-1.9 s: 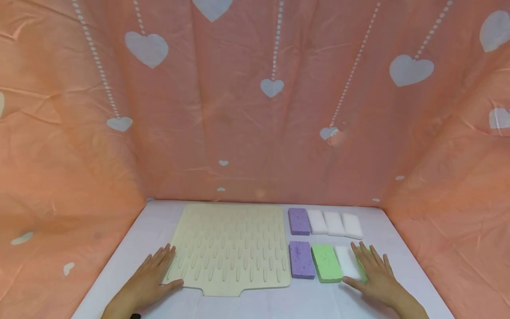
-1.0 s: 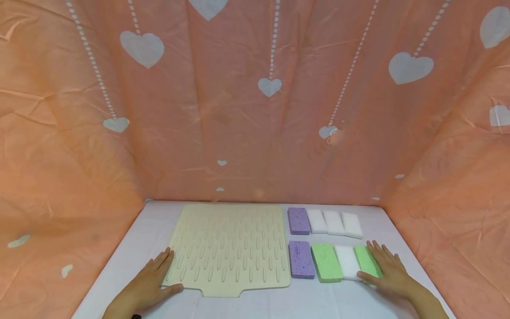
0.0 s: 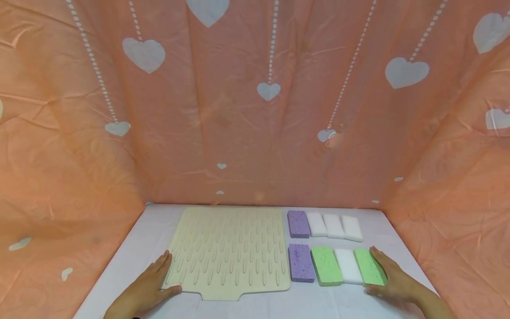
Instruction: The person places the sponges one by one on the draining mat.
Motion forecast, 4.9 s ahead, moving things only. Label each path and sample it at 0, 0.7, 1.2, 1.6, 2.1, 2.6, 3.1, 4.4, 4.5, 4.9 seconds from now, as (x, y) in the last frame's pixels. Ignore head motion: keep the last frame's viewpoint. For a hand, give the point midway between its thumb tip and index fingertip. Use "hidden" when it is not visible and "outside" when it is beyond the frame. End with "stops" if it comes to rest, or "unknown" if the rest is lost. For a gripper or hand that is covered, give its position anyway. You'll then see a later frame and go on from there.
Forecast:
green sponge: (370, 266) (371, 266) (372, 258) (355, 252) (334, 249) (317, 246) (303, 243) (267, 231) (264, 230) (257, 229)
right hand: (367, 269) (368, 270) (368, 260) (351, 254) (330, 250) (313, 247) (299, 245) (265, 233) (262, 232) (254, 231)

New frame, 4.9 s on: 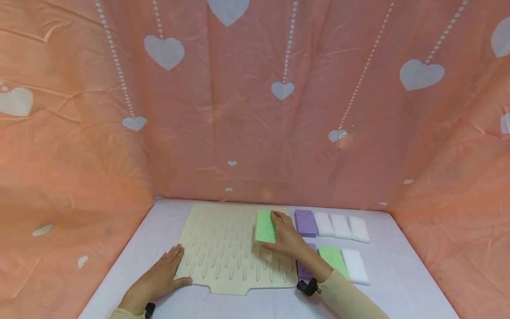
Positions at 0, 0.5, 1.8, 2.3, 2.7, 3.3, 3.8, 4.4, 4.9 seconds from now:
green sponge: (266, 226) (257, 223) (231, 220) (223, 216) (220, 215) (214, 214) stops
right hand: (263, 228) (254, 225) (228, 221) (220, 218) (217, 216) (211, 215) (209, 215) (211, 213) (221, 214)

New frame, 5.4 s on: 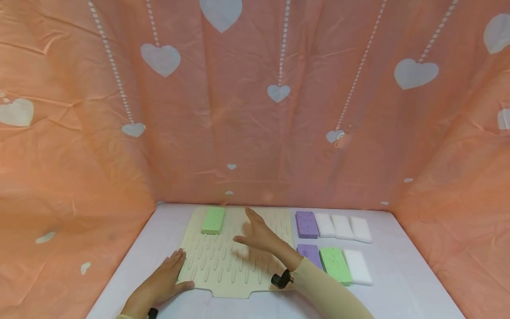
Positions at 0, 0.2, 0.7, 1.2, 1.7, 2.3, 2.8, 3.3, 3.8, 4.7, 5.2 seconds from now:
right hand: (237, 222) (245, 225) (263, 234) (282, 239) (298, 248) (319, 254) (337, 258) (351, 260) (352, 266) (355, 266) (358, 262)

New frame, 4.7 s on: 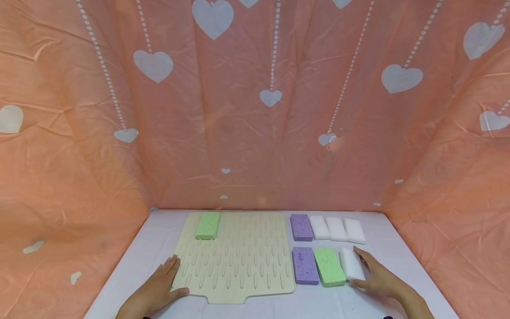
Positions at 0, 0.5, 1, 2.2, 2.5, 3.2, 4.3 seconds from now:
white sponge: (351, 264) (354, 259) (342, 255) (305, 244) (298, 241) (282, 237) (258, 231)
right hand: (349, 267) (352, 263) (340, 258) (303, 245) (296, 242) (279, 238) (256, 232)

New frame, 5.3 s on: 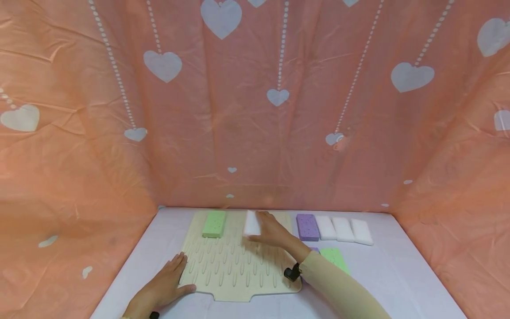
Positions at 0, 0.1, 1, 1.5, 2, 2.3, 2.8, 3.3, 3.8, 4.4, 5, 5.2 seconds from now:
white sponge: (252, 224) (251, 224) (239, 224) (235, 224) stops
right hand: (248, 226) (247, 226) (235, 226) (231, 226) (231, 225) (231, 225) (233, 224) (242, 222) (258, 219) (279, 226) (300, 228) (309, 230)

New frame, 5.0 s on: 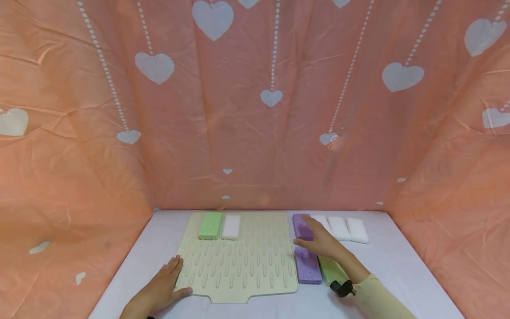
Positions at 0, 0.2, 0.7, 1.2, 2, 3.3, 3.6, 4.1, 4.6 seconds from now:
white sponge: (358, 230) (358, 230) (358, 230) (358, 230) (358, 230) (358, 231) (359, 231) (359, 229) (345, 225)
right hand: (296, 228) (305, 230) (326, 231) (339, 229) (351, 226) (355, 234) (357, 234) (358, 231) (344, 227)

